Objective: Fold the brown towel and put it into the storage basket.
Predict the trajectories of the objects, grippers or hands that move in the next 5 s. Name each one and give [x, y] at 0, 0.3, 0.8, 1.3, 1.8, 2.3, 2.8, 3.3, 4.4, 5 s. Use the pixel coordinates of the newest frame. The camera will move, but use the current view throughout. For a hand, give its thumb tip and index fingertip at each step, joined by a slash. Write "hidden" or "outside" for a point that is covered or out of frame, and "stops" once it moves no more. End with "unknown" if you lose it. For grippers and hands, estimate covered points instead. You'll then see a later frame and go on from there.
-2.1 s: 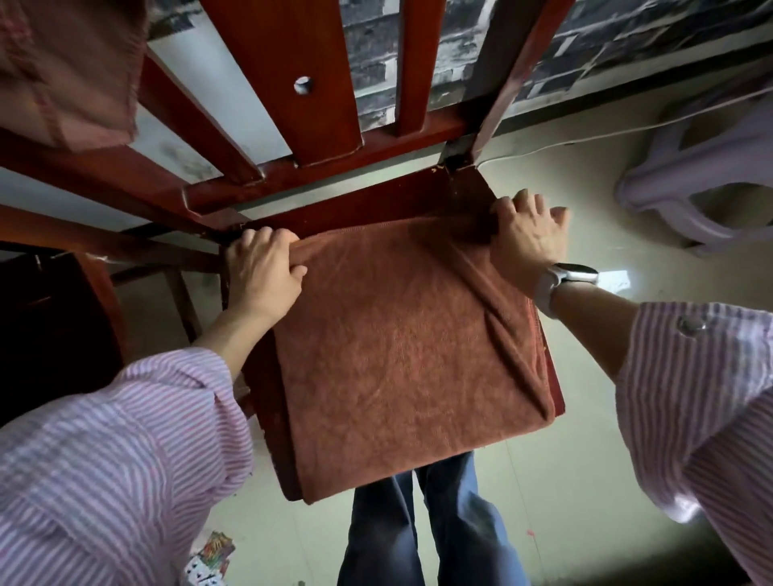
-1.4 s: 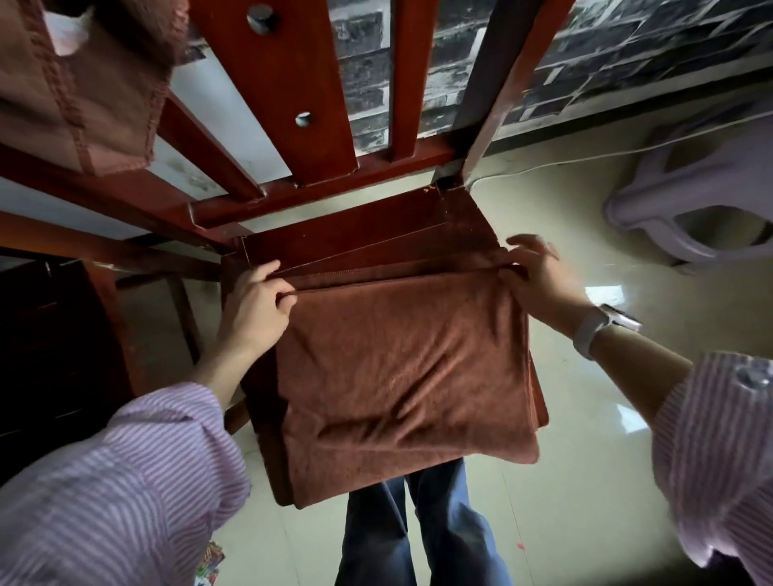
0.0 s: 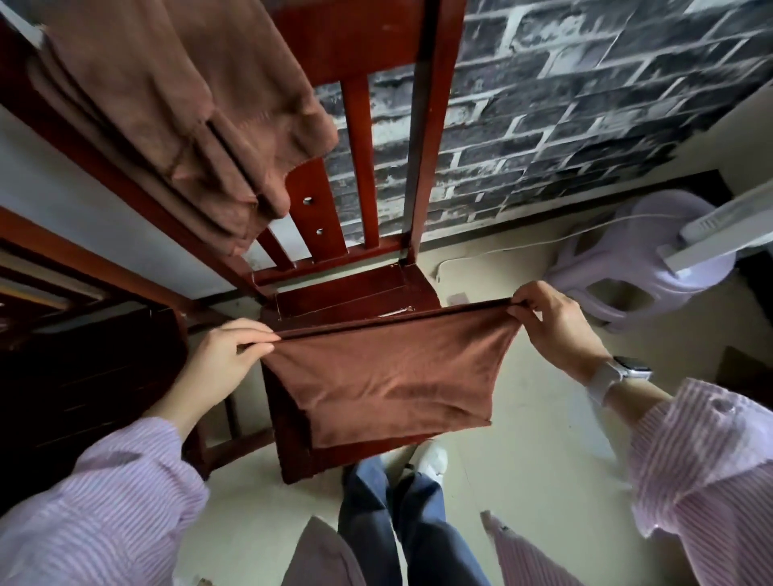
brown towel: [393, 372] [390, 311] [391, 292] [378, 330] [342, 321] [377, 402] [373, 382] [373, 376] [375, 370] [377, 369]
left hand: [268, 344]/[275, 337] [242, 314]/[249, 303] [186, 261]/[173, 260] [179, 282]/[192, 275] [190, 391]/[202, 383] [285, 492]/[293, 486] [281, 365]/[286, 362] [287, 345]/[285, 347] [287, 339]/[279, 341] [337, 362]/[329, 337]
right hand: [511, 302]/[511, 295] [549, 259]/[541, 260] [621, 171]/[609, 178] [556, 214]/[559, 211] [499, 317]/[508, 314] [485, 439]/[483, 441] [447, 330]/[448, 326] [443, 317]/[445, 316] [440, 314]/[453, 310] [459, 303]/[458, 297]

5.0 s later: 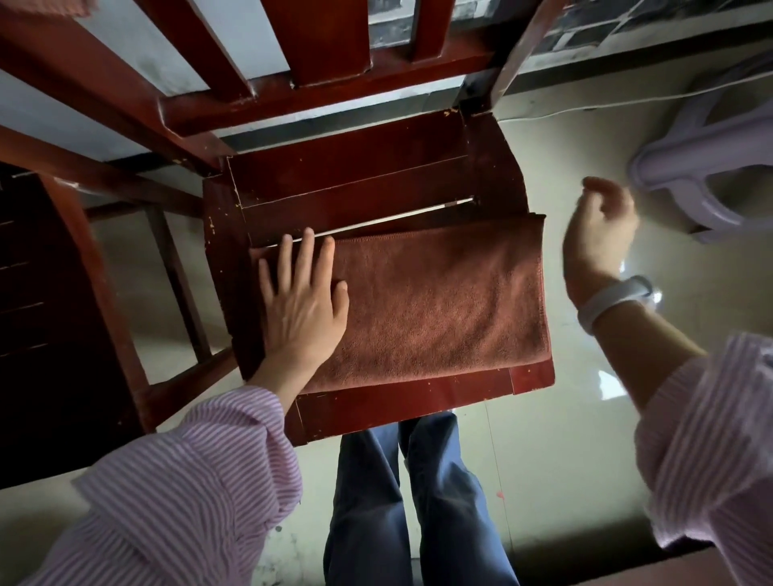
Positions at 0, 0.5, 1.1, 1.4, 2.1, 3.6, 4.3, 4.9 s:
brown towel: [408, 302] [404, 306] [404, 306] [404, 306] [401, 306] [345, 325] [328, 315] [325, 315]
left hand: [342, 285]/[327, 242] [356, 283]/[348, 240] [370, 314]/[363, 270] [333, 325]/[310, 280] [410, 342]/[404, 296] [299, 316]/[305, 311] [253, 304]/[255, 294] [263, 327]/[251, 315]
right hand: [580, 199]/[570, 184] [454, 269]/[445, 229] [404, 308]/[398, 265] [502, 307]/[505, 263] [535, 288]/[540, 287] [395, 348]/[387, 301] [347, 354]/[337, 320] [349, 357]/[339, 318]

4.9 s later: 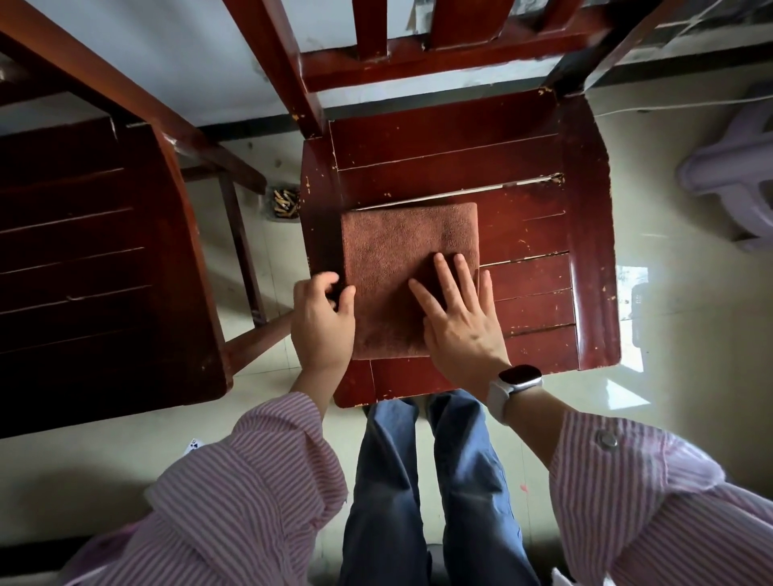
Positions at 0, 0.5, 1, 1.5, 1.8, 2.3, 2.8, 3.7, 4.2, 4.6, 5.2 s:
brown towel: [408, 278] [406, 280] [413, 283] [449, 272] [456, 275] [619, 346] outside outside outside outside outside
left hand: [350, 284]/[336, 273] [388, 275]/[389, 231] [405, 219]/[408, 191] [396, 250]/[375, 236] [404, 255]/[403, 244] [558, 302]/[537, 284] outside unknown
right hand: [431, 318]/[419, 283] [417, 282]/[424, 239] [449, 334]/[466, 338] [504, 288]/[504, 291] [510, 290]/[516, 289] [734, 375]/[724, 359] outside unknown

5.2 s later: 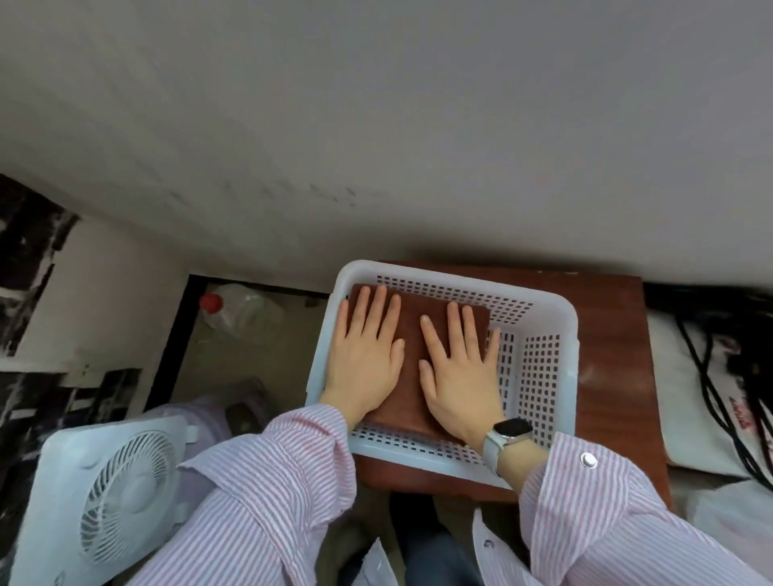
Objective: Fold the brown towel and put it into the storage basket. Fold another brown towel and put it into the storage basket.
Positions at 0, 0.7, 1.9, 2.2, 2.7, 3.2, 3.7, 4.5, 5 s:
left hand: [395, 339]/[385, 302] outside unknown
right hand: [424, 360]/[429, 322] outside unknown

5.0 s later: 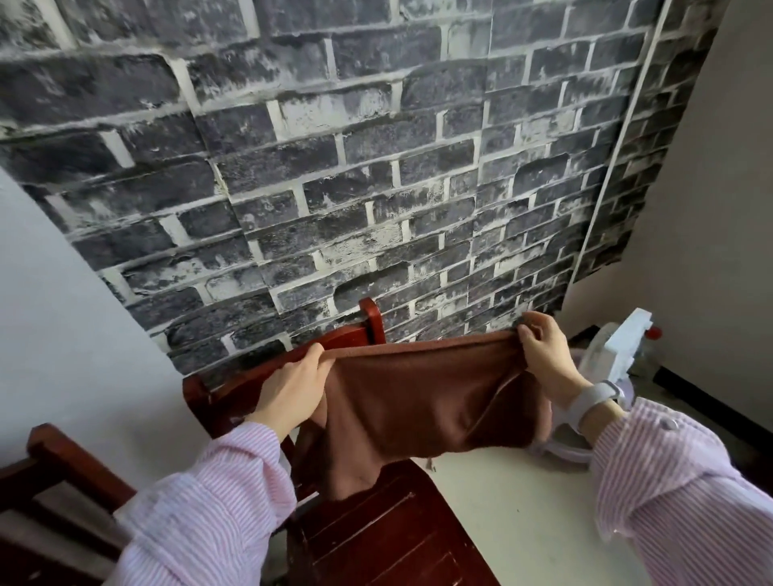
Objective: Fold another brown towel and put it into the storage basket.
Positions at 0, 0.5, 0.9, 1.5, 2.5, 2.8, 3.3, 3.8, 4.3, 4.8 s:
brown towel: [423, 405] [406, 408] [413, 402] [410, 405] [363, 491] [350, 455] [387, 585] [388, 581] stops
left hand: [332, 354]/[323, 353] [311, 348]/[323, 342] [311, 346]/[316, 328] [306, 382]/[313, 363] [266, 506]/[263, 504] [253, 508]/[245, 507] outside [322, 571]/[314, 547] [315, 548]/[314, 537] [319, 574]/[322, 568]
right hand: [521, 328]/[520, 316] [521, 329]/[515, 333] [549, 331]/[534, 313] [520, 349]/[509, 332] [464, 418]/[453, 409] [446, 409]/[442, 405] outside [437, 522]/[429, 511] [417, 495]/[417, 490] [434, 533]/[432, 534]

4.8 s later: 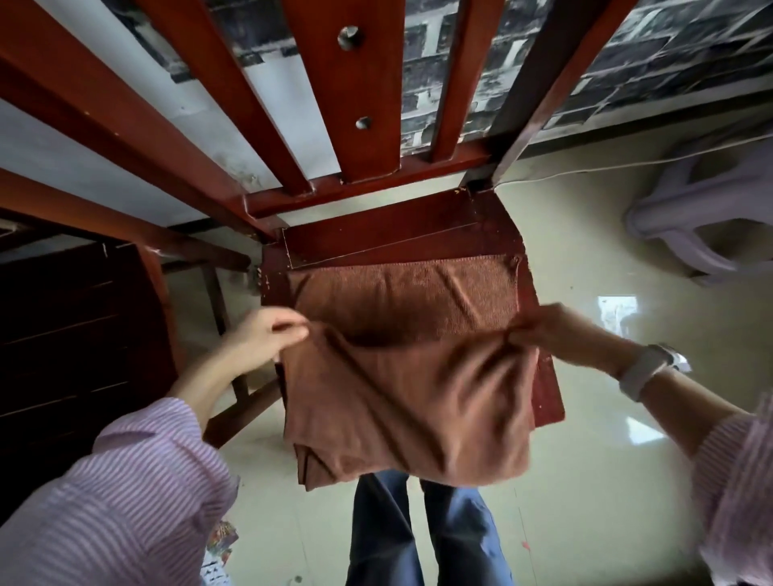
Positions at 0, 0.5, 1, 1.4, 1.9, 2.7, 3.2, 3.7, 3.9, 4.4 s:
brown towel: [408, 369] [408, 363] [415, 381] [502, 406] hidden hidden [642, 223] [448, 351] [422, 399] [419, 383]
left hand: [306, 329]/[313, 319] [302, 288]/[304, 284] [296, 298]/[293, 289] [251, 304]/[245, 296] unknown
right hand: [509, 337]/[507, 340] [510, 266]/[502, 263] [548, 284]/[546, 283] outside unknown

